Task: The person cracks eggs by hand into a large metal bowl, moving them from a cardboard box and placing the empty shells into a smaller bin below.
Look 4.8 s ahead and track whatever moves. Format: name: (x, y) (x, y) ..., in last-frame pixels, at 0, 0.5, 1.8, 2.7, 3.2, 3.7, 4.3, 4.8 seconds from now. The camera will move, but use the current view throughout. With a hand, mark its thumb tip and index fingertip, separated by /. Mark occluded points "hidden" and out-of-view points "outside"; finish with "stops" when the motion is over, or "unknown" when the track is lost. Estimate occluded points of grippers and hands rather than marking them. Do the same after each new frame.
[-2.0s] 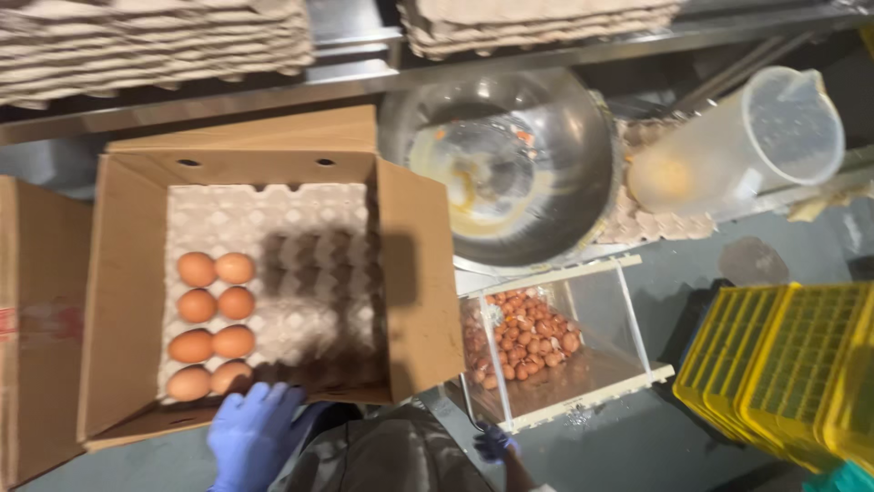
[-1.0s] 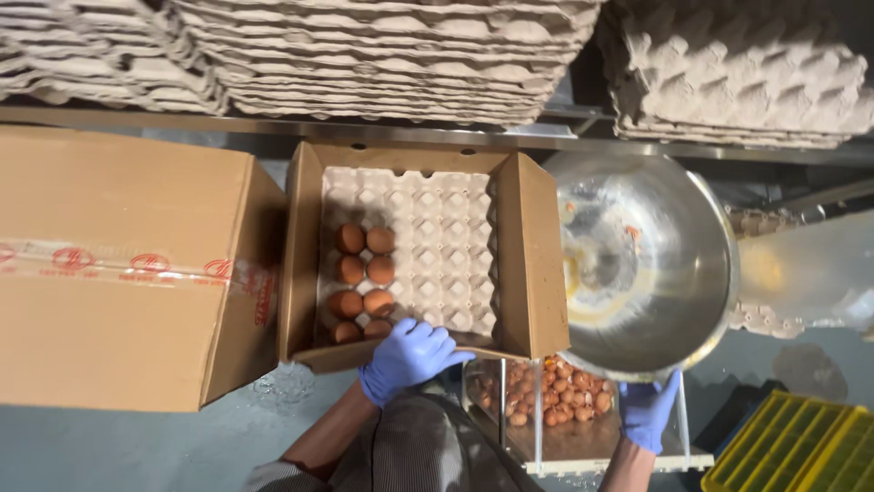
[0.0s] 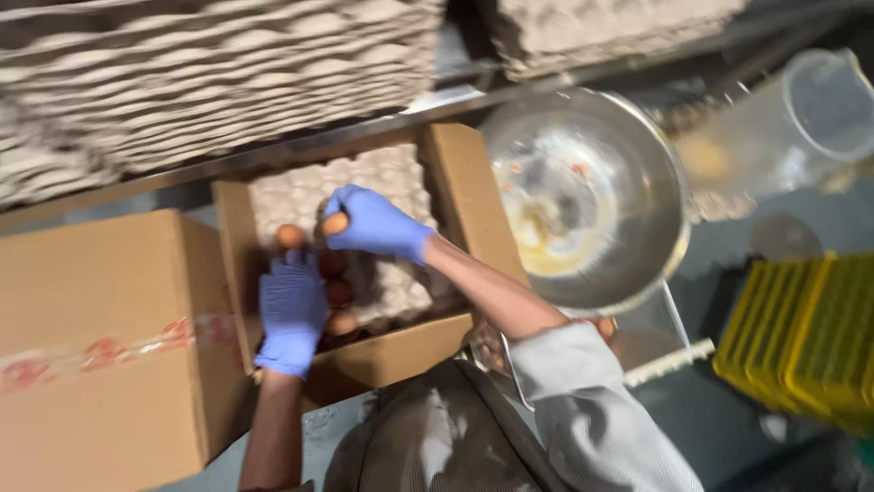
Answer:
brown egg: (335, 223) (654, 306) hidden hidden hidden hidden hidden hidden
brown egg: (332, 264) (343, 260) (630, 293) hidden hidden hidden hidden hidden
brown egg: (336, 292) (336, 292) (336, 292) (599, 277) (639, 255) (723, 311) hidden hidden
brown egg: (341, 323) (341, 323) (341, 323) (341, 323) (346, 324) (396, 250) (626, 302) (644, 258)
brown egg: (289, 238) (289, 238) (289, 238) (289, 238) (289, 238) (289, 238) (282, 229) (276, 223)
left hand: (312, 282)/(311, 262) (331, 275)/(318, 268) (554, 275)/(540, 219) (591, 300)/(580, 257) (344, 334)/(342, 308) (406, 274)/(400, 238) (379, 241)/(367, 217) (284, 242)/(263, 225)
right hand: (343, 246)/(343, 223) (647, 301)/(648, 293) (611, 287)/(627, 281) (570, 301)/(605, 268) (616, 256)/(626, 245) (674, 310)/(727, 305) (613, 292)/(630, 281) (631, 253)/(641, 241)

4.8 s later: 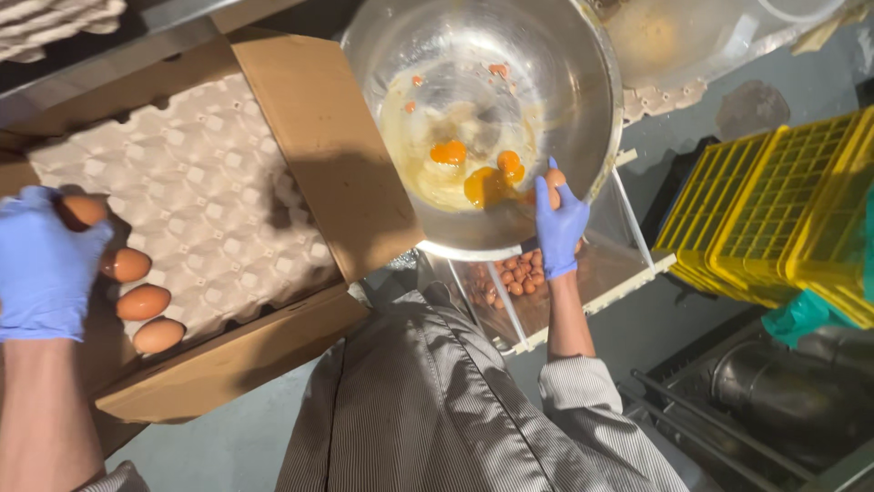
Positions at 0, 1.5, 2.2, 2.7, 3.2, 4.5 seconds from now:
brown egg: (82, 209) (616, 244) hidden hidden hidden hidden
brown egg: (126, 264) (130, 239) (528, 207) (602, 242) hidden hidden
brown egg: (143, 302) (143, 302) (160, 296) (264, 219) (526, 233) hidden
brown egg: (158, 335) (158, 335) (158, 335) (158, 335) hidden (498, 230)
left hand: (108, 229)/(67, 214) (185, 257)/(139, 241) (167, 278)/(141, 269) (295, 254)/(247, 175) (203, 313)/(178, 278) (218, 292)/(191, 242)
right hand: (542, 180)/(555, 162) (590, 231)/(647, 217) (511, 199)/(532, 181) (554, 234)/(619, 214) (514, 224)/(536, 210) (514, 222)/(535, 209)

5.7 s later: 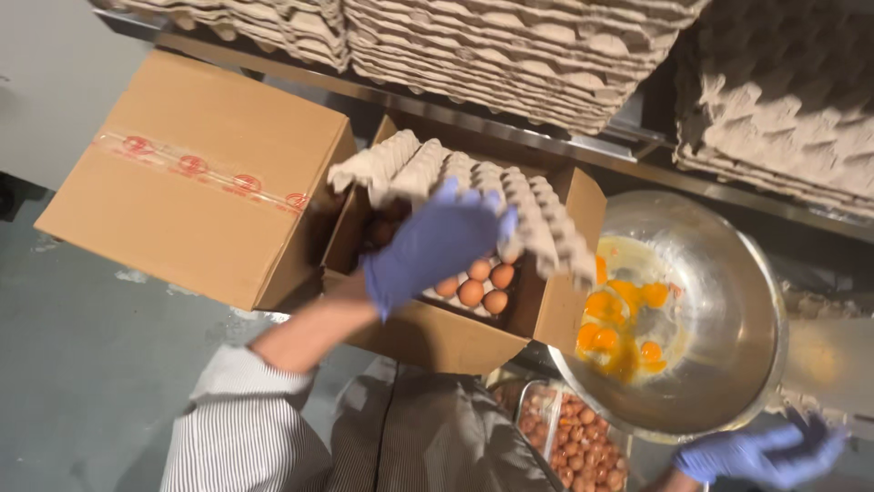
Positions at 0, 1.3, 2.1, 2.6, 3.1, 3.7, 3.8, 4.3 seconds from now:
pulp egg tray: (464, 205) outside (840, 143) (774, 167) hidden hidden hidden hidden
brown egg: hidden hidden (504, 222) (528, 201) (644, 420) (669, 377) (672, 371) outside
brown egg: hidden hidden (513, 197) hidden hidden (521, 203) (522, 203) (613, 281)
left hand: (477, 241)/(498, 219) (601, 227)/(604, 208) (496, 227)/(499, 222) (521, 219)/(531, 204) (579, 260)/(587, 240) (525, 210)/(523, 200) (524, 210)/(525, 198) (606, 299)/(614, 269)
right hand: (770, 413)/(787, 401) outside (811, 207)/outside (655, 384)/(704, 376) (646, 406)/(666, 409) (660, 363)/(683, 375) (668, 356)/(686, 366) (692, 449)/(766, 478)

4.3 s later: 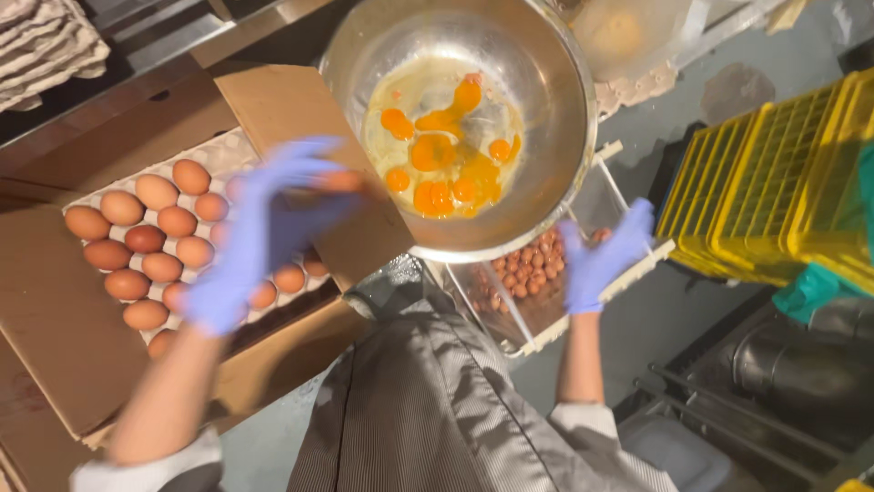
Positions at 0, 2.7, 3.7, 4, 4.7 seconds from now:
brown egg: hidden hidden (426, 231) (510, 228) (518, 196)
left hand: (350, 208)/(340, 163) (420, 239)/(419, 218) (416, 260)/(410, 219) (291, 239)/(283, 221) (300, 272)/(293, 255)
right hand: (554, 231)/(615, 204) (497, 246)/(497, 233) (464, 259)/(509, 214) (494, 230)/(516, 218) (505, 192)/(522, 186)

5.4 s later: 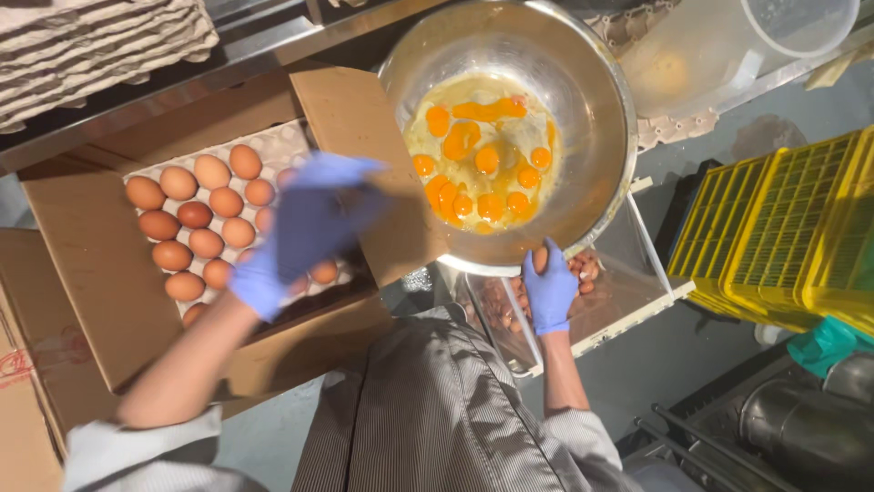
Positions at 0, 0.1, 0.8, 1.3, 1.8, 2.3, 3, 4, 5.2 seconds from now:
brown egg: hidden hidden (464, 214) (543, 217) (632, 278) hidden hidden hidden hidden
brown egg: hidden hidden (306, 216) (296, 216) (312, 178) (540, 251) hidden hidden hidden
brown egg: hidden hidden (310, 245) (310, 245) (310, 245) (310, 245) (471, 228) hidden hidden
brown egg: hidden hidden hidden (321, 272) (321, 272) (321, 272) hidden (375, 221) (603, 249)
brown egg: (244, 161) (244, 161) (244, 161) (244, 161) (244, 161) (244, 161) (244, 161) (244, 161) (254, 142)
left hand: (373, 217)/(374, 201) (324, 189)/(320, 168) (460, 230)/(477, 169) (295, 213)/(300, 184) (339, 208)/(327, 154) (315, 218)/(301, 172) (458, 252)/(468, 173) (383, 250)/(384, 183) (268, 166)/(246, 99)
right hand: (528, 249)/(547, 234) (529, 245)/(551, 231) (501, 261)/(564, 223) (526, 207)/(553, 195) (604, 252)/(660, 243) (527, 240)/(549, 226) (508, 269)/(570, 226) (535, 256)/(597, 226) (588, 242)/(612, 227)

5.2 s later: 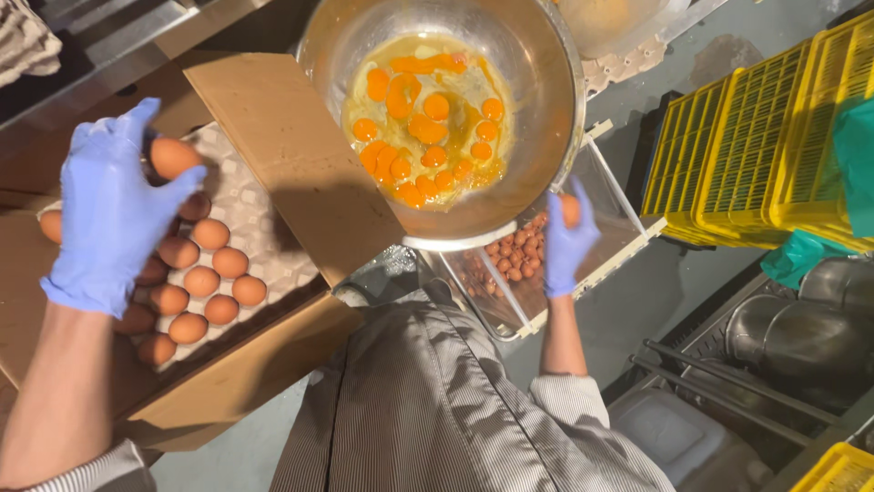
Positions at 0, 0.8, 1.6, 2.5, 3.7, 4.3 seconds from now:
brown egg: (173, 157) (498, 212) hidden hidden hidden hidden
brown egg: (194, 205) hidden (465, 241) hidden hidden hidden
brown egg: (210, 234) (210, 234) (210, 234) (390, 221) hidden hidden
brown egg: (231, 262) (231, 262) (231, 262) (231, 262) (476, 231) (526, 191)
left hand: (195, 180)/(151, 112) (227, 194)/(218, 173) (409, 242)/(404, 209) (393, 250)/(387, 239) (424, 271)/(416, 180) (246, 290)/(263, 265)
right hand: (552, 205)/(575, 185) (483, 211)/(504, 196) (449, 242)/(486, 201) (474, 258)/(537, 203) (452, 223)/(465, 207) (510, 180)/(525, 169)

